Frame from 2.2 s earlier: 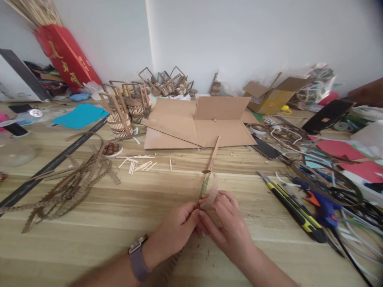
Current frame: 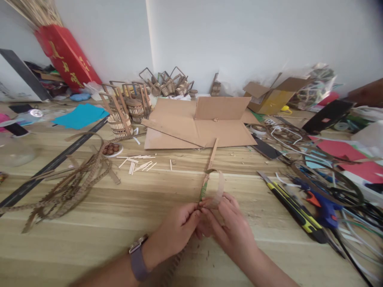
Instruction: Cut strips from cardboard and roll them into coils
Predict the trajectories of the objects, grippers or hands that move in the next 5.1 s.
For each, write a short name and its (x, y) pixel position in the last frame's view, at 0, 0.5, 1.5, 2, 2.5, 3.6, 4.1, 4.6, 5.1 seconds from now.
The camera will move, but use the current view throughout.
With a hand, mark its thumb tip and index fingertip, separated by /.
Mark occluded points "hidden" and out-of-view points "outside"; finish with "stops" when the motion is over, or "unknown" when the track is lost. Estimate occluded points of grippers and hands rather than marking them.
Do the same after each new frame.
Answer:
left hand: (204, 209)/(208, 224) (205, 209)/(208, 223) (205, 209)/(208, 219) (206, 212)/(211, 221) (204, 209)/(207, 220) (206, 211)/(208, 218) (205, 210)/(212, 217) (204, 208)/(211, 213) (206, 211)/(212, 220)

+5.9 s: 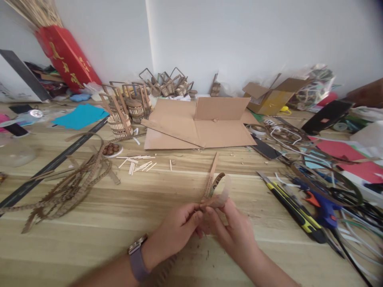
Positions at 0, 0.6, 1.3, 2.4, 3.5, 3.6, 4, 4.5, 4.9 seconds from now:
left hand: (205, 212)/(212, 219) (205, 212)/(210, 221) (205, 211)/(209, 222) (206, 212)/(210, 221) (204, 211)/(209, 219) (204, 210)/(208, 219) (204, 210)/(209, 215) (202, 211)/(209, 217) (204, 207)/(208, 212)

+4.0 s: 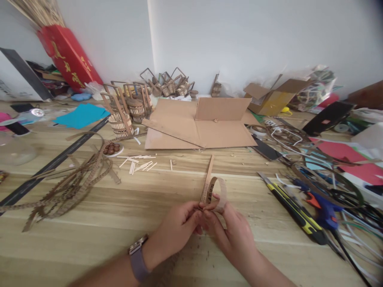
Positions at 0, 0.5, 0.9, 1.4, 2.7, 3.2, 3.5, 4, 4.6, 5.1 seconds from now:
right hand: (208, 210)/(204, 211) (211, 206)/(210, 210) (205, 212)/(200, 210) (210, 206)/(208, 210) (208, 208)/(206, 210) (207, 209)/(203, 209) (210, 205)/(208, 206) (207, 210)/(203, 211) (213, 204)/(212, 206) (204, 213)/(200, 208)

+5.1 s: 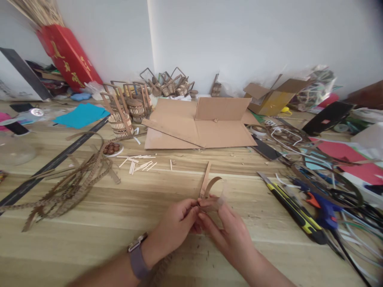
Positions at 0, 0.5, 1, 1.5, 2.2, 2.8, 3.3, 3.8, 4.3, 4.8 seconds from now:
right hand: (204, 212)/(200, 208) (210, 207)/(207, 209) (203, 212)/(200, 209) (210, 206)/(207, 207) (208, 210)/(203, 209) (207, 208)/(204, 209) (209, 208)/(204, 207) (215, 197)/(214, 203) (204, 212)/(199, 206) (213, 202)/(213, 205)

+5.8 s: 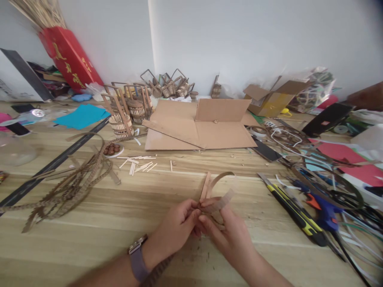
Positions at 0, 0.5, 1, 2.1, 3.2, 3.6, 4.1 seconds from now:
right hand: (204, 213)/(201, 209) (209, 208)/(208, 210) (207, 211)/(204, 212) (204, 212)/(201, 211) (205, 213)/(201, 210) (209, 206)/(208, 209) (204, 212)/(202, 210)

